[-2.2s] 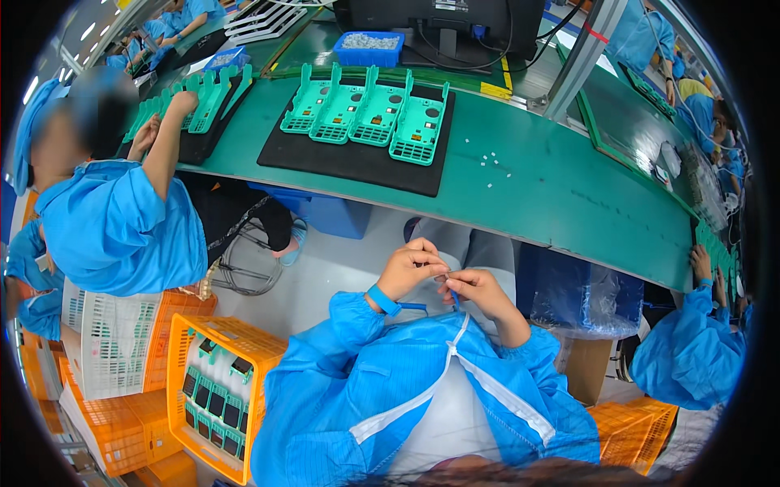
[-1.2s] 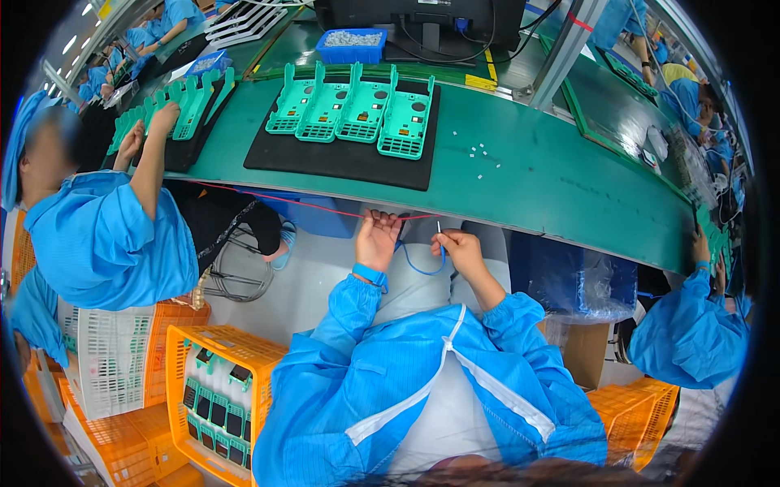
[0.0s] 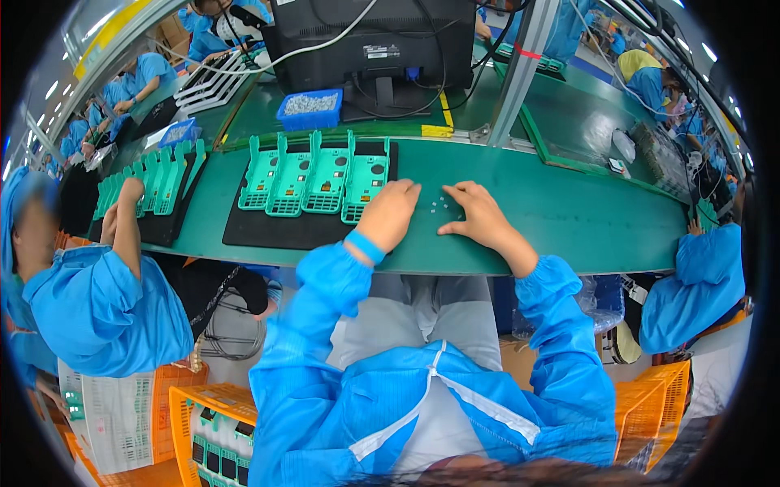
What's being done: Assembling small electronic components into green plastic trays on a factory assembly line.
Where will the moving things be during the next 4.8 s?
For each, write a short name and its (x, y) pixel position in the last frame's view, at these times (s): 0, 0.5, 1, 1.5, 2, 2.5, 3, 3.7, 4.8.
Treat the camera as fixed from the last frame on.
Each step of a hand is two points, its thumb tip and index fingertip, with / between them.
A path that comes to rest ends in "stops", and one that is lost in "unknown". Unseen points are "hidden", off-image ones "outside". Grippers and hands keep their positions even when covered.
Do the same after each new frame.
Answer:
black mat with four green trays: (312, 191) (312, 191) (312, 191) (312, 191) (312, 191) (312, 191) (320, 199) (383, 205) (414, 196)
bunch of small clear components: (439, 205) (439, 205) (440, 208) (438, 203) (457, 182) (429, 203) hidden hidden (471, 181)
left hand: (410, 209)/(417, 200) (429, 219)/(434, 208) (430, 218)/(433, 199) (432, 214)/(437, 194) (433, 192)/(434, 182) (416, 194)/(429, 191) (241, 184)/(244, 183) (290, 218)/(285, 224) (460, 154)/(487, 174)
right hand: (446, 225)/(449, 189) (456, 222)/(447, 198) (445, 223)/(441, 212) (444, 218)/(442, 213) (463, 189)/(461, 181) (438, 196)/(431, 189) (400, 251)/(391, 240) (461, 241)/(468, 240) (490, 179)/(485, 168)

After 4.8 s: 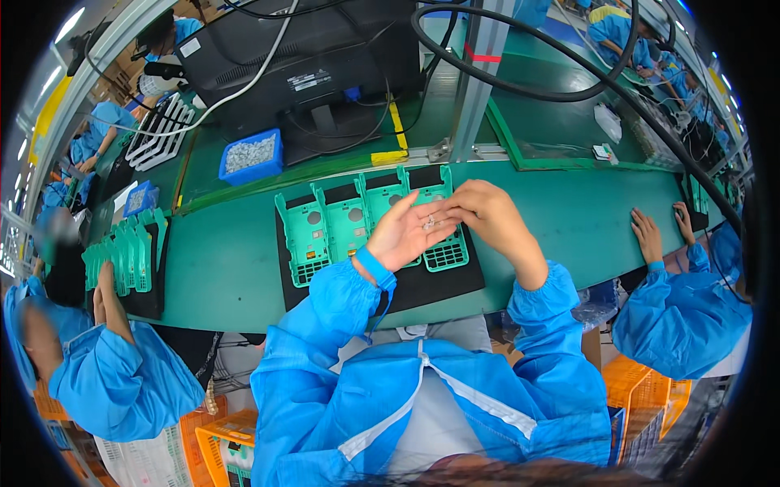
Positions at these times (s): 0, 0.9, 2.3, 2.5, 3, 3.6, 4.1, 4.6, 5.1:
bunch of small clear components: (430, 224) (434, 224) (416, 234) (414, 232) (404, 221) (394, 218) (396, 222) (405, 218) (407, 217)
left hand: (416, 190)/(451, 204) (430, 219)/(440, 219) (417, 224)/(431, 217) (414, 220)/(429, 214) (401, 209)/(411, 210) (389, 219)/(393, 201) (389, 221)/(391, 202) (396, 229)/(396, 216) (399, 229)/(399, 217)
right hand: (454, 214)/(447, 203) (446, 221)/(446, 216) (457, 217)/(455, 217) (455, 212)/(452, 210) (451, 213)/(448, 211) (411, 215)/(402, 205) (411, 228)/(407, 217) (414, 218)/(410, 221) (418, 213)/(414, 214)

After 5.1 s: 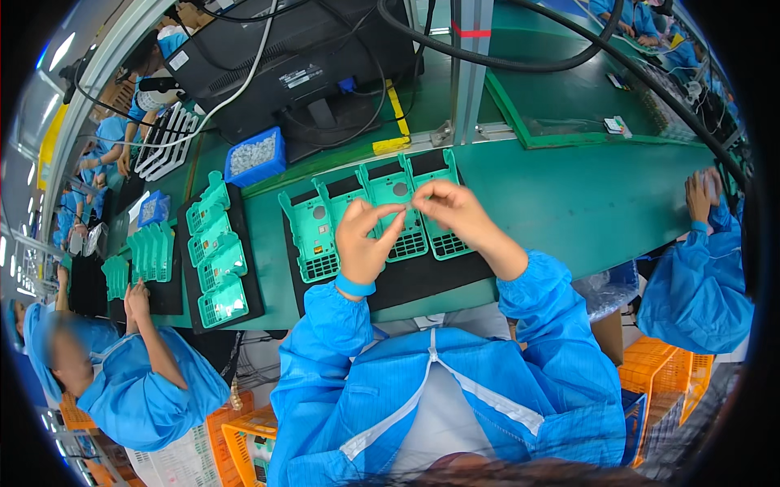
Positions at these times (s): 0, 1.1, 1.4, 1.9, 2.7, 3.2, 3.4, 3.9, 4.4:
bunch of small clear components: (408, 207) hidden hidden (378, 220) (377, 207) (380, 216) (380, 223) hidden hidden
left hand: (401, 219)/(400, 208) (411, 226)/(410, 220) (410, 232)/(408, 226) (365, 200)/(399, 197) (376, 218)/(373, 205) (375, 225)/(373, 215) (377, 234)/(375, 224) (367, 231)/(366, 225) (367, 232)/(368, 226)
right hand: (419, 202)/(416, 203) (435, 183)/(436, 180) (430, 189)/(430, 186) (395, 228)/(386, 220) (389, 204)/(388, 199) (387, 214)/(388, 202) (388, 221)/(385, 204) (407, 190)/(399, 179) (404, 193)/(396, 182)

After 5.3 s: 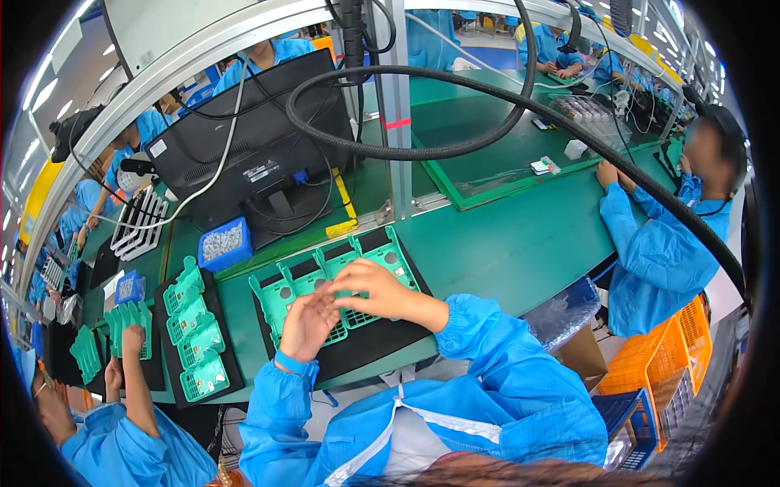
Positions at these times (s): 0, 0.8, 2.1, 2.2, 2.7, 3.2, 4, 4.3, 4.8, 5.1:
black mat with four green trays: (341, 304) (341, 304) (341, 304) (341, 304) (341, 304) (341, 304) (341, 304) (341, 304) (359, 308) (438, 294)
bunch of small clear components: (327, 301) (332, 302) (342, 293) (342, 294) (327, 298) hidden hidden hidden hidden hidden
left hand: (310, 295)/(331, 284) (321, 294)/(338, 285) (337, 303)/(332, 292) (337, 303)/(332, 293) (322, 307)/(320, 300) (294, 314)/(293, 309) (302, 326)/(299, 321) (266, 330)/(267, 316) (278, 349)/(279, 334) (304, 361)/(307, 343)
right hand: (341, 305)/(333, 293) (346, 294)/(338, 288) (347, 287)/(344, 284) (347, 288)/(345, 282) (347, 288)/(342, 280) (350, 282)/(345, 278) unknown

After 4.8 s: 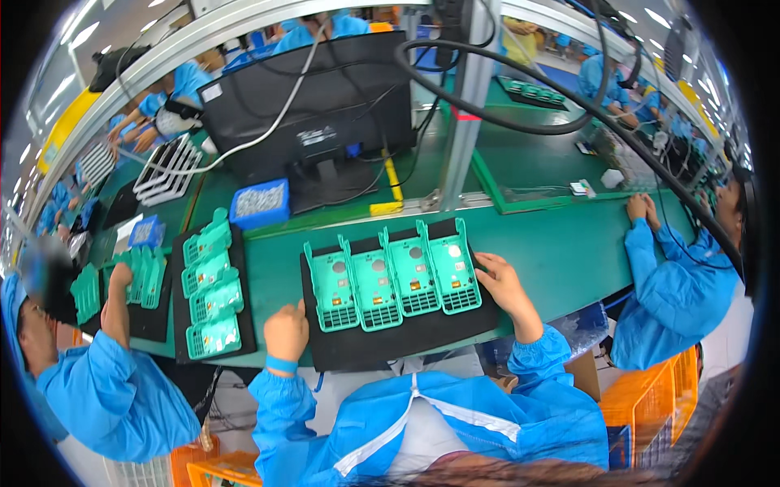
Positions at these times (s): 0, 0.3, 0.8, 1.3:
black mat with four green trays: (395, 290) (468, 291) (585, 262) (587, 262)
left hand: (300, 318)/(304, 303) (327, 334)/(335, 316) (181, 356)/(172, 352) (200, 350)/(199, 344)
right hand: (477, 273)/(477, 255) (542, 271)/(543, 253) (619, 234)/(620, 216) (409, 290)/(395, 288)

